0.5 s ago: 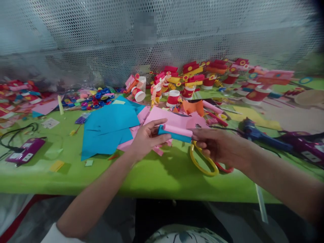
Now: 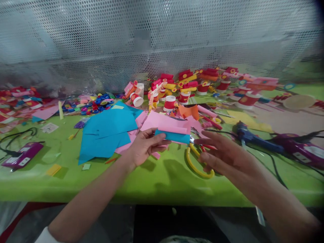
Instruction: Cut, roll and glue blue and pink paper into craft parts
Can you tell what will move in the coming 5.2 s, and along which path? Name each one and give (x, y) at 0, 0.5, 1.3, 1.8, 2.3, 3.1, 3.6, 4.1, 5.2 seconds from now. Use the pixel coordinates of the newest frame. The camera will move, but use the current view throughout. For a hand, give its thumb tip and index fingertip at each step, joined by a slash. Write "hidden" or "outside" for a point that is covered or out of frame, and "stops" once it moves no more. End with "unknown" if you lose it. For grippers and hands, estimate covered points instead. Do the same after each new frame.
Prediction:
joined blue and pink paper rolls: (173, 135) (176, 138) (173, 137) (175, 139) (177, 141) (174, 144) (168, 152) (165, 152) (165, 152)
small pink paper strip: (155, 155) (155, 155) (155, 155) (155, 155) (155, 155) (153, 154) (150, 130) (163, 142) (180, 140)
left hand: (167, 135)/(161, 133) (169, 139)/(167, 136) (170, 144)/(163, 136) (170, 145)/(165, 136) (157, 143)/(158, 124) (150, 153)/(155, 154) (150, 134)/(148, 134) (163, 145)/(161, 140) (151, 140)/(148, 144)
right hand: (200, 154)/(200, 133) (185, 149)/(189, 133) (186, 149)/(191, 136) (185, 148)/(188, 135) (185, 147)/(187, 139) (183, 150)/(185, 141) (178, 153)/(177, 143) (173, 157)/(175, 143) (187, 147)/(187, 140)

